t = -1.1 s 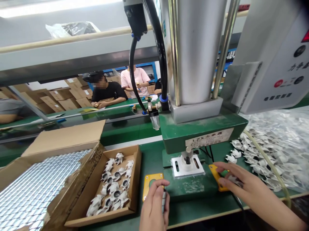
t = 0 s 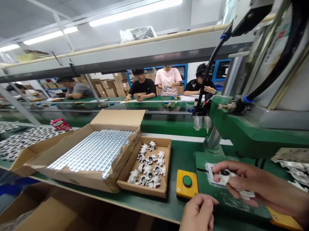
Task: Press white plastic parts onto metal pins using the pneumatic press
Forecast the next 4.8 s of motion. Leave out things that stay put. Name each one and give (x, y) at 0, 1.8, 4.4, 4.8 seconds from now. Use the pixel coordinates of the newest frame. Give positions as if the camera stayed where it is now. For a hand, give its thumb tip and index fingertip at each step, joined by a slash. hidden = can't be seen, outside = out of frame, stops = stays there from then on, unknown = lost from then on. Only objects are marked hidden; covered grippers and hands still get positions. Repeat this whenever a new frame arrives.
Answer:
stack of small metal rings: hidden hidden (178, 182) (206, 179)
right hand: (223, 176)/(211, 170) (306, 189)/(296, 176) (271, 203)/(264, 187) (235, 160)/(231, 170)

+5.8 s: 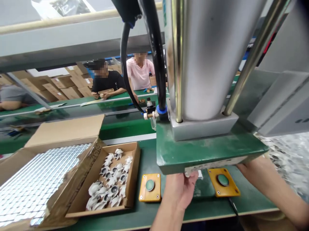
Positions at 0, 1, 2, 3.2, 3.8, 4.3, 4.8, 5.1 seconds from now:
stack of small metal rings: (166, 190) (155, 188) hidden hidden hidden (160, 178) hidden hidden
left hand: (190, 158)/(186, 167) (153, 169)/(159, 170) (153, 190)/(156, 186) unknown
right hand: (234, 156)/(227, 147) (198, 166)/(186, 164) (225, 182)/(221, 173) (204, 162)/(198, 160) (236, 159)/(230, 154) (194, 165)/(191, 175) (198, 173)/(201, 180) (230, 186)/(222, 174)

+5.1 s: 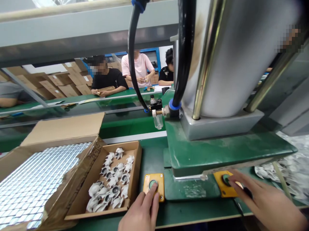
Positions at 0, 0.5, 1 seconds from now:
left hand: (153, 196)/(154, 184) (158, 188)/(164, 192) (178, 179)/(182, 184)
right hand: (237, 187)/(227, 174) (226, 181)/(224, 175) (197, 164)/(205, 177)

